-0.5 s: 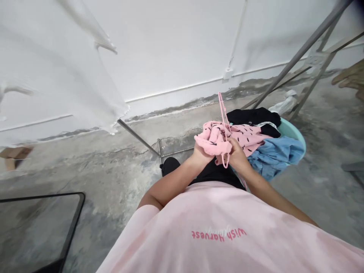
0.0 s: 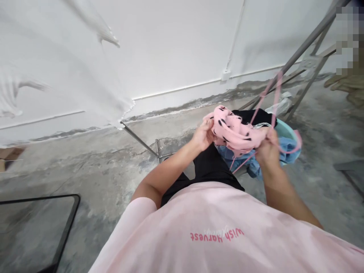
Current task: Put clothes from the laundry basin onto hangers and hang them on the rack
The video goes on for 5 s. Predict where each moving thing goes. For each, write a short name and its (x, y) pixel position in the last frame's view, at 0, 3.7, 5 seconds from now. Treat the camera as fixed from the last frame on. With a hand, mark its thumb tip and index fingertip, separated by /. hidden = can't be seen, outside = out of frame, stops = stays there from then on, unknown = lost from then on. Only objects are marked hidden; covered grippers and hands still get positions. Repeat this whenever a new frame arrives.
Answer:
pink sweater with black spots: (236, 135) (218, 140) (218, 141)
pink hanger: (270, 118) (228, 128) (249, 130)
left hand: (212, 118)/(217, 117) (175, 122)/(175, 119) (198, 141)/(194, 143)
right hand: (255, 134)/(259, 132) (238, 131)/(240, 135) (233, 133)/(239, 137)

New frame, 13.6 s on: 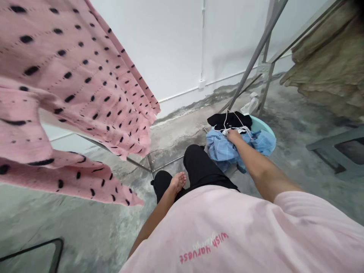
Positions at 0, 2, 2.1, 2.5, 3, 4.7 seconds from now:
black garment with white lace collar: (229, 122) (187, 142) (186, 142) (215, 145) (214, 154) (195, 164)
pale pinkish-white hanger: (234, 121) (213, 122) (212, 122) (228, 118) (250, 111) (231, 146)
right hand: (226, 135)/(227, 134) (202, 139)/(203, 140) (203, 139)/(205, 140) unknown

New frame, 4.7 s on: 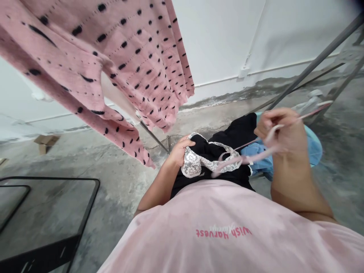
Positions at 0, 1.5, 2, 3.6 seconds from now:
black garment with white lace collar: (216, 154) (220, 149) (222, 155) (181, 116)
pale pinkish-white hanger: (270, 143) (237, 135) (227, 146) (147, 69)
left hand: (195, 144)/(194, 139) (180, 137)/(187, 134) (209, 152)/(208, 134) (169, 130)/(172, 121)
right hand: (280, 121)/(266, 120) (244, 129)/(246, 135) (220, 140)/(226, 147) (226, 143)/(225, 145)

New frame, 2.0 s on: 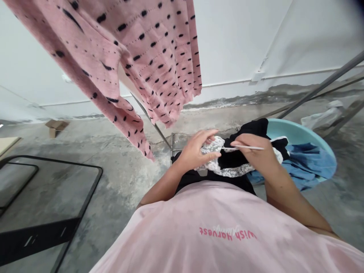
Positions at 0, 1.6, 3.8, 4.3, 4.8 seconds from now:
black garment with white lace collar: (233, 157) (202, 111) hidden outside outside
pale pinkish-white hanger: (239, 148) (172, 60) hidden hidden hidden
left hand: (219, 152)/(221, 134) (186, 125)/(188, 117) unknown
right hand: (232, 142)/(237, 150) (239, 145)/(237, 147) unknown

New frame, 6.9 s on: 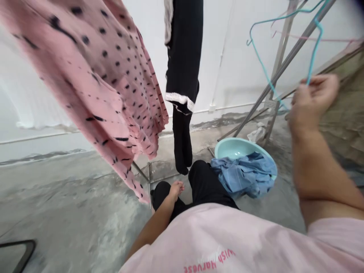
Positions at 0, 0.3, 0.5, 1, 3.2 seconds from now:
turquoise hanger: (287, 49) (250, 106) (228, 140) (277, 158) (253, 150)
blue denim shirt: (246, 174) (246, 174) (246, 174) (246, 174) (213, 169)
left hand: (184, 183)/(183, 184) (186, 183)/(184, 185) (186, 183)/(184, 185) (188, 187)/(187, 188) (185, 165)/(184, 168)

